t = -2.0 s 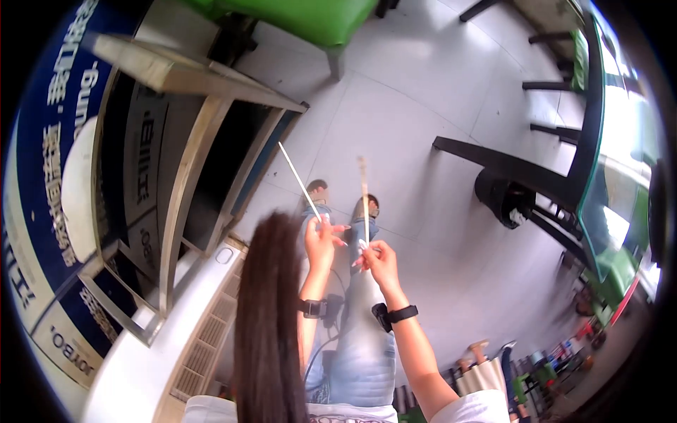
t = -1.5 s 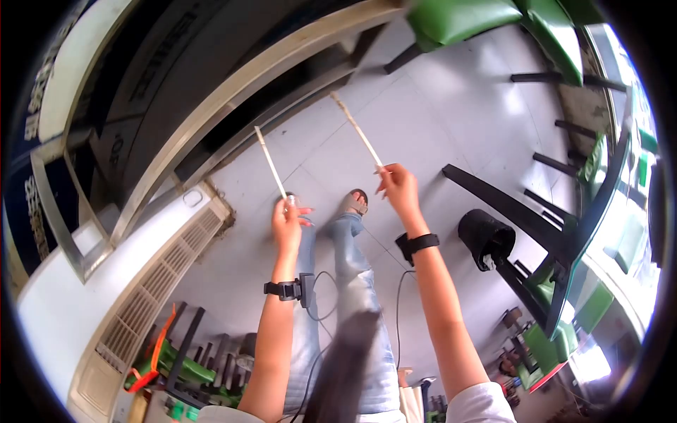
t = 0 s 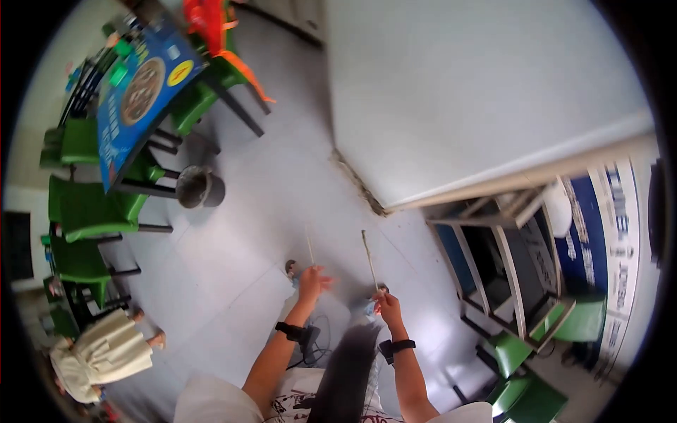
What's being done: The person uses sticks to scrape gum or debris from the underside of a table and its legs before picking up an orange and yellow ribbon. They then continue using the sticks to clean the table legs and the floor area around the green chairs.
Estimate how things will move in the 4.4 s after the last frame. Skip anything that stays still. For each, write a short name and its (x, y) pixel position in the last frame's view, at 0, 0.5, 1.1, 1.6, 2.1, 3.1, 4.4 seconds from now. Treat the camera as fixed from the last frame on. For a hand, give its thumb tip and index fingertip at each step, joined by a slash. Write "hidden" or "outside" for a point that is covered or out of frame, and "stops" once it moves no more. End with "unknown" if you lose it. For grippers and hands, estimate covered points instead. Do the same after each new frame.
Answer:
thin wooden chopstick with clean tip: (310, 246) (168, 200) (223, 139) (246, 126) (230, 118) (227, 128) (211, 149)
wooden chopstick with dirty, gunk-covered tip: (370, 261) (223, 198) (260, 111) (253, 100) (248, 100) (273, 132) (206, 128)
left hand: (316, 265)/(322, 269) (187, 214)/(192, 217) (225, 148)/(226, 151) (247, 129)/(250, 131) (237, 127)/(241, 126) (238, 131)/(241, 130) (221, 155)/(225, 154)
right hand: (380, 293)/(374, 299) (246, 212)/(248, 216) (269, 121)/(270, 125) (263, 109)/(263, 114) (251, 101)/(251, 105) (279, 142)/(279, 147) (212, 129)/(214, 133)

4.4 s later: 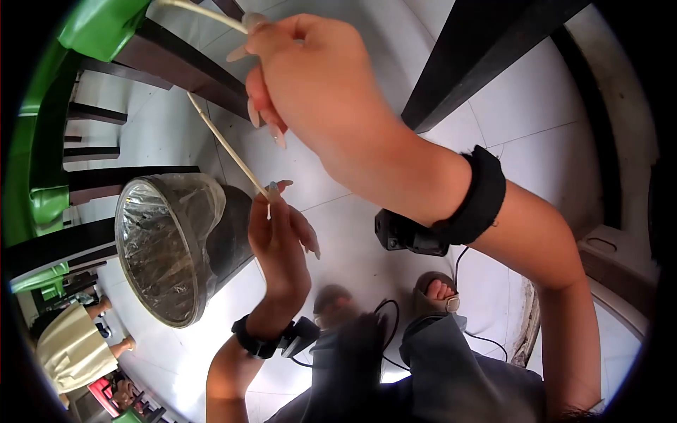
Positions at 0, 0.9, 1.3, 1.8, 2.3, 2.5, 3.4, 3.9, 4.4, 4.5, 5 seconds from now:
thin wooden chopstick with clean tip: (226, 146) (326, 24) (327, 81) (248, 32) hidden hidden (22, 159) (53, 85) (168, 215) (254, 271) (591, 71)
wooden chopstick with dirty, gunk-covered tip: (203, 12) (371, 93) (368, 48) (421, 96) (598, 124) (609, 125) (592, 109) hidden hidden (605, 68) (609, 118)
left hand: (278, 197)/(293, 191) (314, 73)/(332, 70) (313, 119)/(324, 123) (286, 140)/(307, 151) (65, 79)/(87, 52) (69, 70)/(94, 46) (98, 120)/(135, 99) (123, 57)/(155, 44) (309, 196)/(319, 206) (337, 238)/(340, 255) (610, 115)/(603, 123)
right hand: (260, 29)/(260, 65) (384, 142)/(375, 161) (402, 122)/(386, 143) (463, 199)/(450, 213) (561, 203)/(535, 210) (576, 196)/(552, 203) (578, 187)/(560, 194) unknown

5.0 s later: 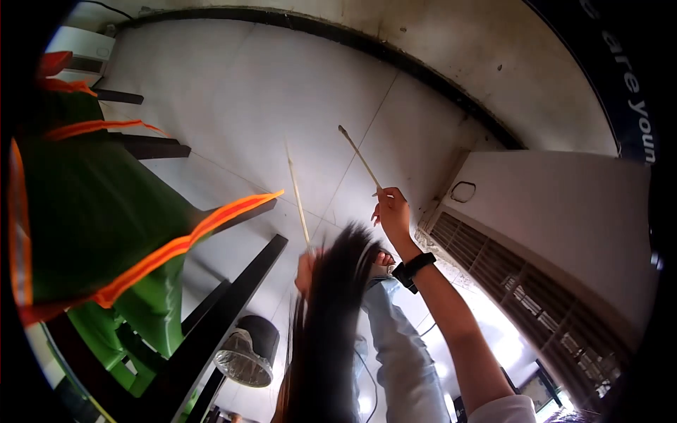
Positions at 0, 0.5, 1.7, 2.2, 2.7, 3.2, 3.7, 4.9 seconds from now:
thin wooden chopstick with clean tip: (297, 198) (202, 27) (215, 10) (187, 87) (150, 86) (183, 140) (178, 150) (177, 201)
wooden chopstick with dirty, gunk-covered tip: (361, 158) (354, 86) (312, 5) outside (188, 37) (163, 92) (181, 127) (156, 156)
left hand: (307, 254)/(313, 250) (218, 61)/(242, 54) (223, 16)/(234, 15) (193, 90)/(206, 86) (160, 83)/(172, 78) (194, 143)/(202, 139) (193, 160)/(198, 155) (177, 194)/(180, 203)
right hand: (379, 191)/(378, 196) (392, 112)/(383, 136) (340, 5)/(344, 13) outside (204, 32)/(206, 40) (161, 83)/(164, 80) (183, 101)/(190, 96) (176, 143)/(173, 142)

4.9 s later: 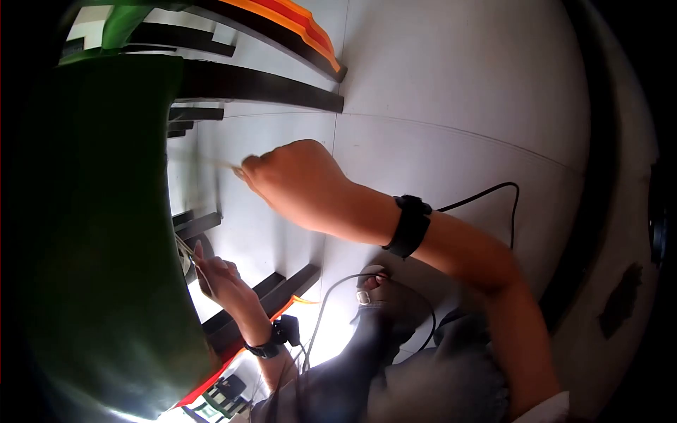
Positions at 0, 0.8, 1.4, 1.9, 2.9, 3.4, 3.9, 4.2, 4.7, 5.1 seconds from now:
thin wooden chopstick with clean tip: (190, 257) (244, 200) (246, 236) (234, 240) (266, 191) (255, 212) (267, 175) (309, 212) (308, 204) (320, 209)
wooden chopstick with dirty, gunk-covered tip: (220, 164) (255, 140) (259, 203) (244, 244) (272, 130) (285, 162) (297, 201) (304, 159) (363, 200) (354, 152)
left hand: (196, 259)/(199, 243) (247, 248)/(256, 243) (253, 275)/(261, 262) (254, 281)/(259, 266) (261, 221)/(265, 215) (253, 271)/(257, 257) (245, 215)/(255, 214) (261, 252)/(275, 254) (258, 246)/(271, 247) (261, 248)/(273, 248)
right hand: (278, 186)/(275, 181) (306, 162)/(313, 166) (303, 206)/(304, 206) (273, 211)/(278, 213) (321, 155)/(326, 160) (311, 155)/(312, 156) (339, 156)/(337, 157) (360, 127)/(361, 129) (407, 138)/(411, 144) (419, 133)/(426, 142)

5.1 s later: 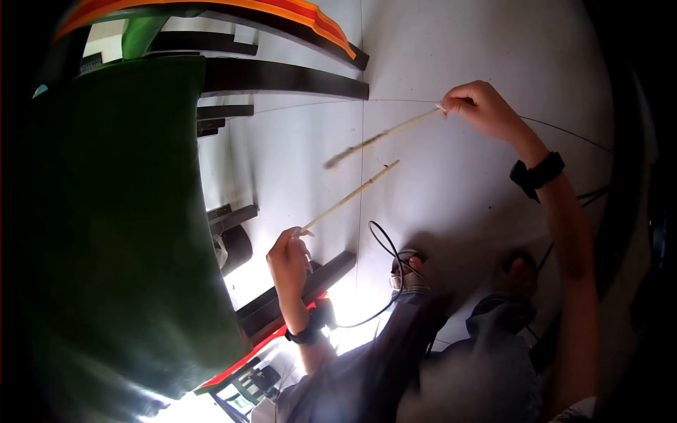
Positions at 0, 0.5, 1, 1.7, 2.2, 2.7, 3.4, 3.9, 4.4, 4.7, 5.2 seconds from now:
thin wooden chopstick with clean tip: (351, 195) (302, 212) (321, 237) (241, 291) (286, 228) (302, 259) (312, 189) (244, 187) (215, 175) (240, 191) (261, 191)
wooden chopstick with dirty, gunk-covered tip: (381, 136) (276, 178) (255, 297) (269, 168) (264, 251) (224, 195) (343, 185) (320, 96) (244, 123) (253, 181) (318, 67)
left hand: (293, 235)/(305, 235) (309, 266)/(321, 269) (323, 305)/(329, 307) (267, 309)/(270, 298) (302, 293)/(313, 284) (308, 293)/(319, 283) (307, 267)/(305, 251) (289, 235)/(289, 224) (267, 228)/(264, 217) (279, 225)/(278, 214) (289, 233)/(288, 222)
right hand: (444, 114)/(453, 123) (337, 178)/(346, 189) (300, 300)/(303, 293) (324, 192)/(339, 194) (305, 292)/(315, 285) (292, 222)/(280, 188) (396, 138)/(396, 139) (376, 92)/(383, 129) (279, 190)/(302, 177) (307, 244)/(309, 227) (381, 84)/(392, 85)

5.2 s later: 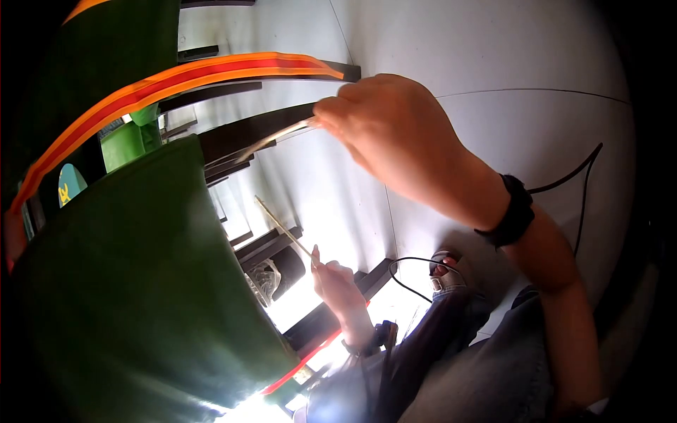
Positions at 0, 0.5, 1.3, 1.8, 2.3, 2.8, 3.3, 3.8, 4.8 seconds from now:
thin wooden chopstick with clean tip: (285, 227) (297, 224) (309, 249) (319, 237) (308, 217) (327, 230) (281, 187) (295, 201) (284, 147)
wooden chopstick with dirty, gunk-covered tip: (271, 139) (257, 154) (232, 200) (228, 209) (223, 218) (284, 312) (317, 219) (345, 188) (438, 90)
left hand: (315, 261)/(316, 248) (325, 260)/(327, 246) (338, 279)/(341, 268) (345, 273)/(349, 263) (348, 270)/(352, 259) (355, 268)/(360, 257) (312, 230)/(314, 209) (321, 212)/(327, 205) (316, 172)/(325, 155)
right hand: (334, 130)/(345, 127) (328, 168)/(333, 165) (288, 225)/(293, 217) (307, 305)/(308, 299) (269, 253)/(269, 238) (329, 305)/(329, 295) (395, 228)/(405, 220) (408, 188)/(424, 198) (500, 85)/(523, 121)

